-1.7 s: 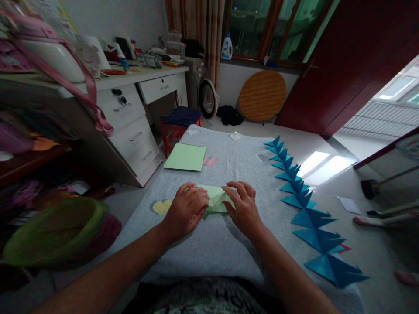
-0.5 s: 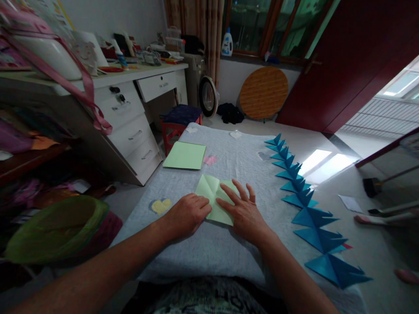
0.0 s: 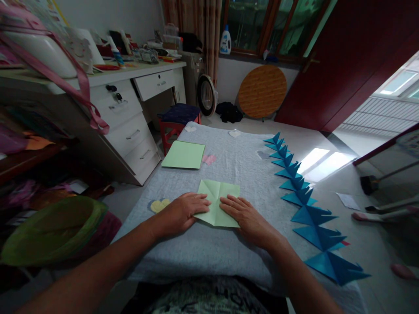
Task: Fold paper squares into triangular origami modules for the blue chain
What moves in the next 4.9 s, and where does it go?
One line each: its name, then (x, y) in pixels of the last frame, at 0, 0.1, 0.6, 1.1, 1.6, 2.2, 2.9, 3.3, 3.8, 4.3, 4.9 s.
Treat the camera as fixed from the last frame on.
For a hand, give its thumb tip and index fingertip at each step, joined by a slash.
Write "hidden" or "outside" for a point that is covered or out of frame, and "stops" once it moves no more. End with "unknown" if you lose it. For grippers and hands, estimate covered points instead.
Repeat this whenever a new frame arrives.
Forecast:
left hand: (196, 216)/(210, 212) (201, 213)/(209, 212) (205, 198)/(202, 205) (202, 196)/(204, 185) (203, 197)/(207, 195) (202, 197)/(206, 193) (201, 196)/(206, 192) (199, 199)/(206, 193) stops
right hand: (239, 222)/(218, 206) (238, 222)/(218, 206) (233, 201)/(235, 211) (235, 199)/(237, 190) (236, 200)/(233, 201) stops

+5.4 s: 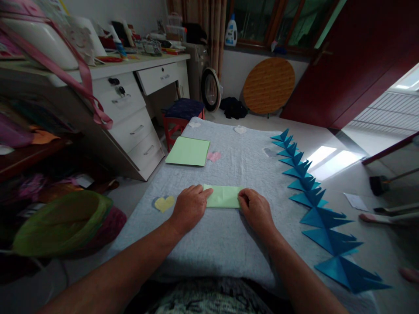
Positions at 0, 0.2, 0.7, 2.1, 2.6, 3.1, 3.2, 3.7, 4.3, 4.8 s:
left hand: (203, 198)/(211, 193) (204, 197)/(212, 193) (204, 198)/(212, 194) (213, 205)/(221, 199) (204, 216)/(213, 207) (197, 217)/(205, 209) (196, 217)/(205, 209) (194, 218)/(204, 209) (198, 210)/(201, 198) (217, 195)/(221, 186)
right hand: (242, 197)/(238, 199) (241, 197)/(238, 199) (242, 198)/(238, 199) (225, 210)/(218, 199) (224, 216)/(213, 201) (214, 236)/(214, 209) (220, 234)/(219, 208) (242, 230)/(241, 209) (242, 204)/(243, 182) (249, 192)/(245, 193)

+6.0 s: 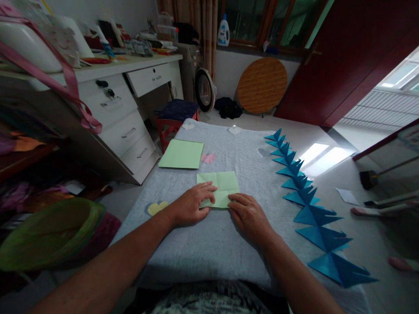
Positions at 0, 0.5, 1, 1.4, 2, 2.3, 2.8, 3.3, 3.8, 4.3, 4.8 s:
left hand: (208, 209)/(214, 207) (210, 204)/(211, 206) (211, 197)/(208, 197) (210, 193)/(206, 196) (210, 190)/(205, 194) (209, 190)/(204, 194) (209, 189)/(206, 183) (213, 201)/(216, 199) (225, 229)/(226, 201) (226, 237)/(229, 205) (226, 236)/(230, 204)
right hand: (231, 208)/(226, 210) (234, 206)/(231, 211) (237, 206)/(235, 210) (238, 203)/(238, 210) (239, 202)/(239, 209) (239, 203)/(239, 209) (239, 203)/(240, 210) (239, 203)/(240, 210) (242, 204)/(243, 210) (248, 205)/(247, 209) (240, 200)/(236, 197)

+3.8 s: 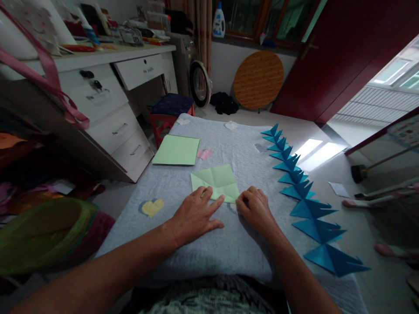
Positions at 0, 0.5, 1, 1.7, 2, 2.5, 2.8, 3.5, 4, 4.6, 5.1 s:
left hand: (222, 226)/(223, 197) (223, 233)/(227, 201) (224, 232)/(227, 200) (201, 223)/(204, 198) (197, 217)/(196, 197) (204, 212)/(207, 198) (200, 213)/(202, 198) (200, 197)/(207, 167) (205, 209)/(210, 173) (201, 192)/(206, 193) (203, 203)/(207, 205)
right hand: (239, 199)/(240, 206) (245, 200)/(245, 205) (237, 196)/(234, 193) (235, 200)/(221, 184) (227, 202)/(212, 192) (222, 204)/(209, 197) (240, 212)/(226, 203) (229, 200)/(224, 182) (228, 193)/(220, 195) (230, 202)/(221, 189) (230, 197)/(222, 199)

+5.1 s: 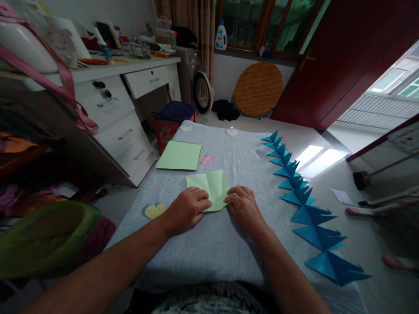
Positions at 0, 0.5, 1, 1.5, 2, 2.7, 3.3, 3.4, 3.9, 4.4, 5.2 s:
left hand: (204, 207)/(209, 210) (204, 208)/(204, 211) (206, 204)/(202, 207) (207, 199)/(203, 204) (203, 194)/(198, 198) (201, 192)/(197, 196) (201, 192)/(197, 196) (201, 192)/(197, 195) (201, 192)/(199, 186) (206, 203)/(209, 203) (220, 231)/(222, 202)
right hand: (231, 202)/(222, 204) (233, 206)/(228, 206) (227, 207)/(223, 207) (232, 203)/(229, 205) (235, 201)/(233, 204) (235, 200)/(233, 203) (235, 200)/(234, 203) (236, 200)/(234, 203) (235, 200)/(233, 203) (236, 200)/(234, 203) (243, 201)/(241, 204)

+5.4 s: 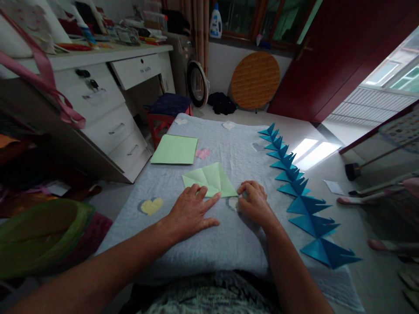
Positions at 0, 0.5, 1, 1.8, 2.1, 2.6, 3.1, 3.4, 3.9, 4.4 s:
left hand: (218, 223)/(219, 195) (218, 223)/(219, 195) (218, 222)/(219, 195) (216, 221)/(218, 194) (196, 221)/(201, 196) (188, 221)/(191, 198) (187, 219)/(190, 198) (187, 192)/(195, 175) (176, 190)/(199, 173) (192, 185)/(202, 185)
right hand: (242, 198)/(238, 194) (231, 195)/(236, 193) (245, 191)/(242, 190) (225, 201)/(216, 202) (219, 205)/(212, 199) (211, 217)/(211, 198) (241, 211)/(241, 202) (225, 196)/(221, 184) (230, 192)/(222, 191) (234, 190)/(229, 188)

